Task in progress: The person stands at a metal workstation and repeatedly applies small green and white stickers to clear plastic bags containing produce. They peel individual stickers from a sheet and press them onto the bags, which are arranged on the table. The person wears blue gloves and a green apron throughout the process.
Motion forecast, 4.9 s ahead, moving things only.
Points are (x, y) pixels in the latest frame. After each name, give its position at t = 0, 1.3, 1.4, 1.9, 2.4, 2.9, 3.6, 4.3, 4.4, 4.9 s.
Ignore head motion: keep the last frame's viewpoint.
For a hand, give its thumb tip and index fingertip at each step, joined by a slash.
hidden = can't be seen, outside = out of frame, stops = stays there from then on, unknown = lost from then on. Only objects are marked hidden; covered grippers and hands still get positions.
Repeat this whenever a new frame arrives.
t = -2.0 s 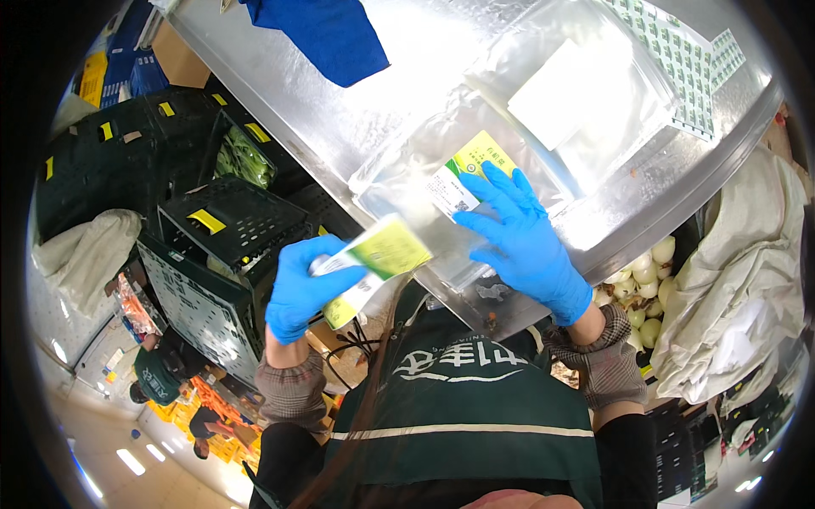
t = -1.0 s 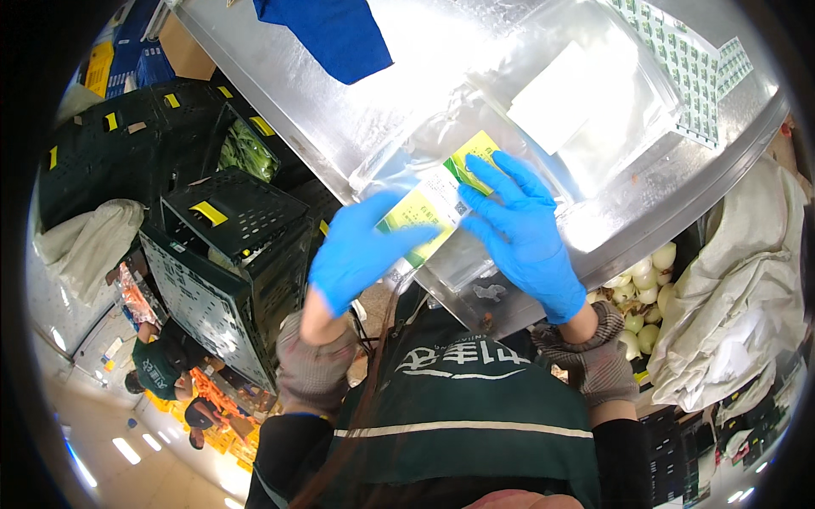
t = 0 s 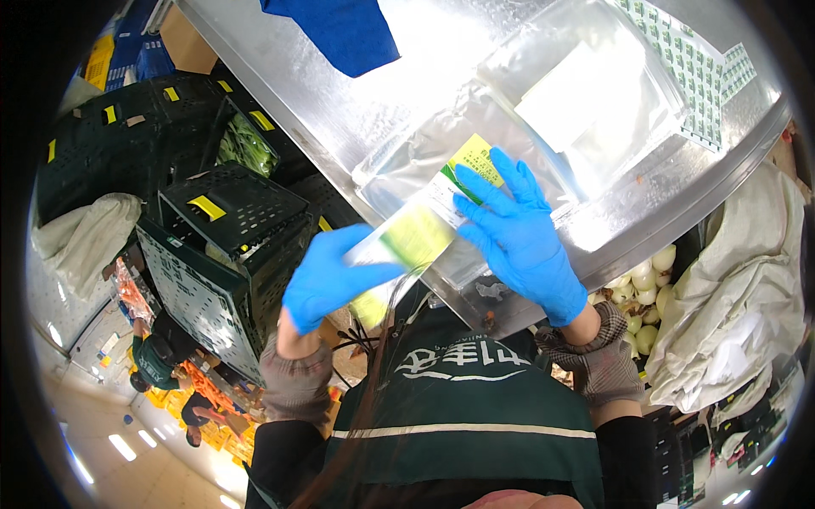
strip of yellow-green labels: (401, 248) (361, 258) (390, 250) (394, 240) (427, 221) (375, 259) (450, 220) (455, 215) (475, 197) (357, 252)
clear plastic bag: hidden (460, 178) (549, 122) hidden hidden hidden hidden hidden hidden hidden
left hand: (397, 271)/(391, 249) (347, 261)/(342, 206) (374, 229)/(388, 208) (382, 259)/(377, 245) (424, 197)/(428, 181) (360, 273)/(359, 254) (471, 156)/(452, 171) (448, 192)/(445, 191) (484, 161)/(462, 169) (344, 277)/(347, 237)
right hand: (478, 225)/(465, 198) (500, 214)/(495, 208) (624, 189)/(616, 165) (474, 234)/(462, 210) (611, 212)/(606, 166) (478, 235)/(466, 217) (481, 205)/(477, 181) (665, 207)/(702, 177) (528, 202)/(531, 175) (485, 226)/(480, 215)

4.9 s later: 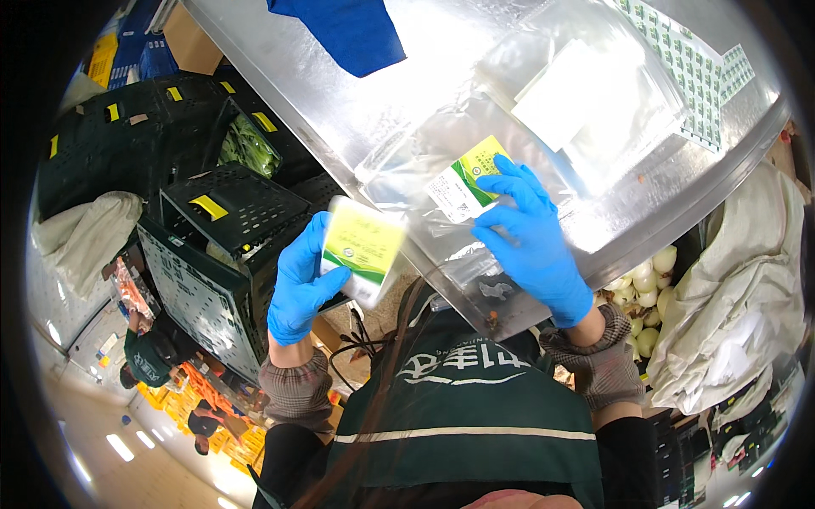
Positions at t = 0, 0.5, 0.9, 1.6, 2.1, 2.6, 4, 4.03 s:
strip of yellow-green labels: (362, 249) (457, 206) (361, 249) (420, 224) (397, 248) (405, 241) (365, 252) (379, 250)
clear plastic bag: hidden hidden hidden (467, 178) (575, 103) hidden hidden hidden
clear plastic bag: hidden hidden hidden hidden hidden hidden (465, 176) (486, 162)
left hand: (349, 274)/(352, 234) (476, 154)/(458, 146) (348, 269)/(353, 244) (417, 232)/(411, 215) (391, 231)/(398, 207) (393, 257)/(390, 236) (364, 248)/(368, 205) (375, 240)/(382, 204)
right hand: (488, 225)/(483, 214) (481, 201)/(480, 175) (485, 223)/(478, 214) (487, 217)/(476, 196) (632, 190)/(627, 171) (485, 225)/(477, 207) (506, 212)/(505, 210) (554, 196)/(553, 189)

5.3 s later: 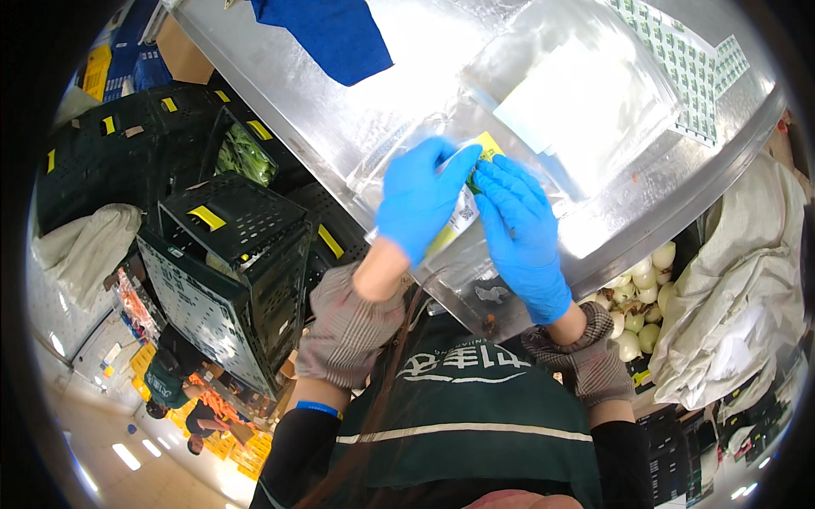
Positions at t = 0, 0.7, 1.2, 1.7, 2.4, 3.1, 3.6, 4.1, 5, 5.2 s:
strip of yellow-green labels: (452, 219) (406, 234) (371, 265) (459, 202) (354, 267) (357, 268) (447, 204) (442, 229) (373, 268) (375, 257)
left hand: (469, 169)/(457, 174) (399, 208)/(402, 195) (362, 279)/(361, 258) (440, 190)/(439, 179) (351, 261)/(353, 227) (349, 277)/(349, 254) (439, 179)/(446, 157) (442, 201)/(438, 195) (360, 269)/(361, 249) (366, 255)/(374, 215)
right hand: (483, 208)/(483, 178) (663, 179)/(657, 143) (470, 243)/(461, 225) (626, 198)/(644, 179) (505, 218)/(497, 204) (478, 235)/(470, 222) (632, 211)/(635, 174) (472, 222)/(470, 203) (482, 233)/(470, 214) (517, 201)/(509, 183)

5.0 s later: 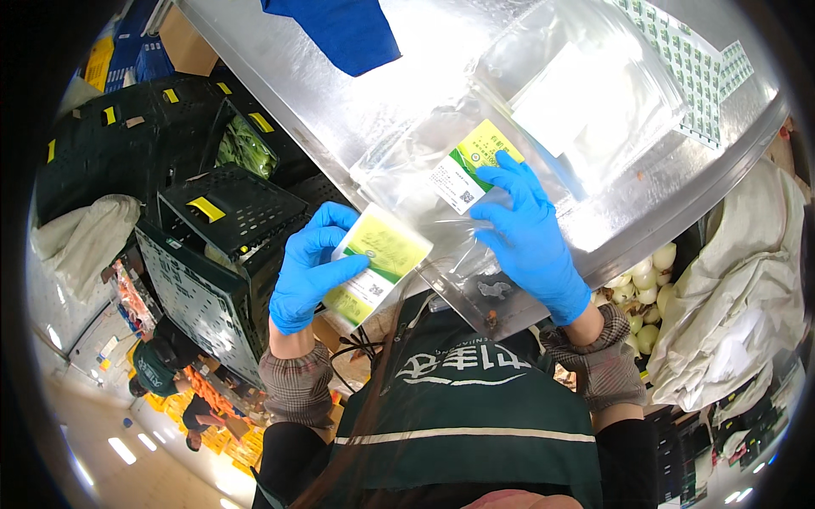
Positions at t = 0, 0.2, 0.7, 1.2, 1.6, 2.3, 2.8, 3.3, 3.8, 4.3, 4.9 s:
strip of yellow-green labels: (376, 261) (378, 249) (476, 197) (457, 224) (415, 226) (467, 181) (353, 248) (466, 188) (360, 248) (454, 208) (394, 243)
clear plastic bag: (461, 185) (466, 172) (574, 99) hidden hidden hidden hidden hidden hidden hidden hidden
clear plastic bag: hidden hidden hidden hidden hidden hidden hidden hidden hidden (461, 179) (480, 162)
left hand: (362, 261)/(364, 241) (369, 247)/(379, 206) (463, 172)/(462, 169) (458, 202)/(457, 183) (420, 217)/(415, 199) (476, 150)/(464, 156) (352, 262)/(351, 217) (482, 154)/(464, 161) (352, 254)/(357, 221) (478, 158)/(466, 164) (385, 237)/(406, 199)
right hand: (486, 227)/(474, 208) (523, 195)/(515, 176) (511, 181)/(510, 161) (498, 204)/(499, 186) (485, 211)/(474, 188) (541, 195)/(539, 164) (487, 220)/(486, 212) (513, 198)/(516, 174) (487, 216)/(486, 206) (495, 196)/(493, 171) (561, 186)/(555, 174)

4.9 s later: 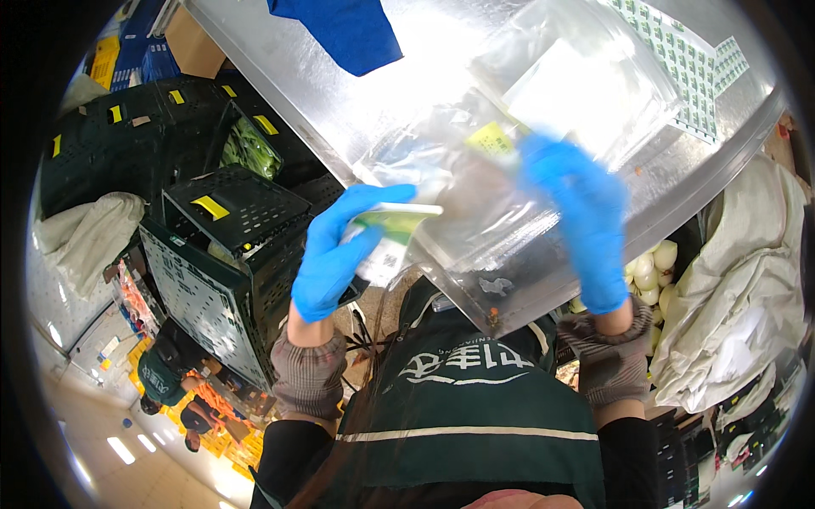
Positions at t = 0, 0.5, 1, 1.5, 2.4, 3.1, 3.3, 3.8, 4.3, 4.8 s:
strip of yellow-green labels: (392, 238) (409, 217) hidden hidden hidden hidden hidden hidden hidden hidden
large sheet of small green stickers: (679, 67) (679, 67) (679, 67) (679, 67) (679, 67) (653, 61) (652, 70) (672, 109) (681, 94) (662, 105)
stack of labeled clear bags: (576, 93) (576, 87) (577, 82) (575, 89) (460, 177) (486, 166) (495, 170) stops
clear plastic bag: (478, 159) (568, 97) hidden hidden hidden hidden hidden hidden hidden hidden
left hand: (383, 232)/(404, 195) (397, 193)/(387, 203) (466, 72)/(465, 36) (484, 63)/(504, 46) (418, 145)/(430, 90) (426, 182)/(429, 157) (418, 100)/(401, 55) (630, 23)/(632, 26) (643, 3)/(643, 19) (648, 11)/(644, 32)
right hand: (556, 180)/(550, 168) (474, 192)/(471, 171) (636, 148)/(646, 150) (608, 165)/(620, 142) (513, 216)/(579, 185) (688, 54)/(690, 40) (691, 46)/(687, 35) (721, 92)/(715, 79) unknown

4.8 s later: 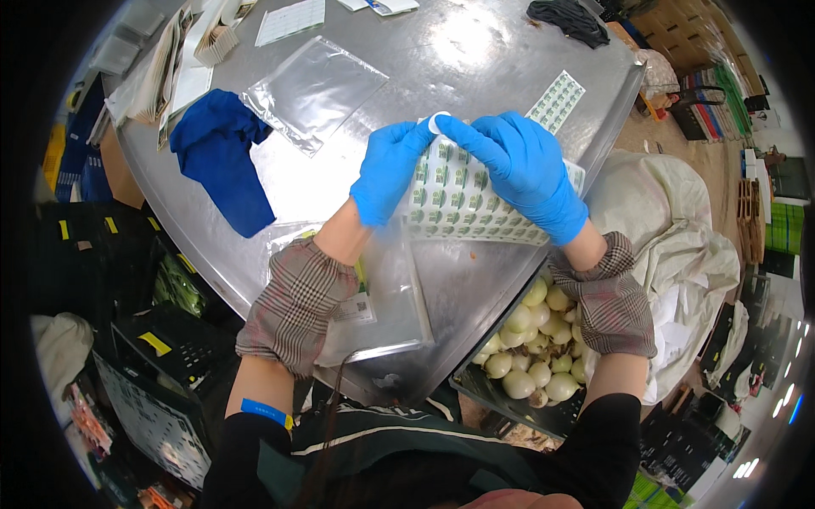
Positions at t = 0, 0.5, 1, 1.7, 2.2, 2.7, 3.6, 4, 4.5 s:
large sheet of small green stickers: (478, 191) (478, 218) (478, 218) (478, 218) (478, 218) (478, 218) (478, 218) (475, 225) (470, 242)
clear plastic bag: hidden (332, 275) (341, 268) (317, 171) (317, 171) hidden hidden hidden hidden
clear plastic bag: hidden hidden hidden hidden (346, 281) (320, 172) hidden hidden hidden
clear plastic bag: hidden hidden hidden hidden hidden (347, 288) (305, 161) (313, 159) (313, 159)
left hand: (438, 122)/(446, 136) (291, 289)/(301, 270) (296, 267)/(303, 260) (280, 261)/(289, 253) (302, 270)/(305, 269) (327, 334)/(335, 321) (235, 163)/(275, 164) (261, 138)/(247, 121) (440, 178)/(444, 177)
right hand: (494, 141)/(445, 108) (381, 264)/(407, 201) (395, 236)/(415, 192) (406, 270)/(425, 234) (491, 265)/(492, 256) (379, 286)/(381, 279) (432, 276)/(436, 267) (469, 171)/(471, 161) (459, 180)/(457, 166)

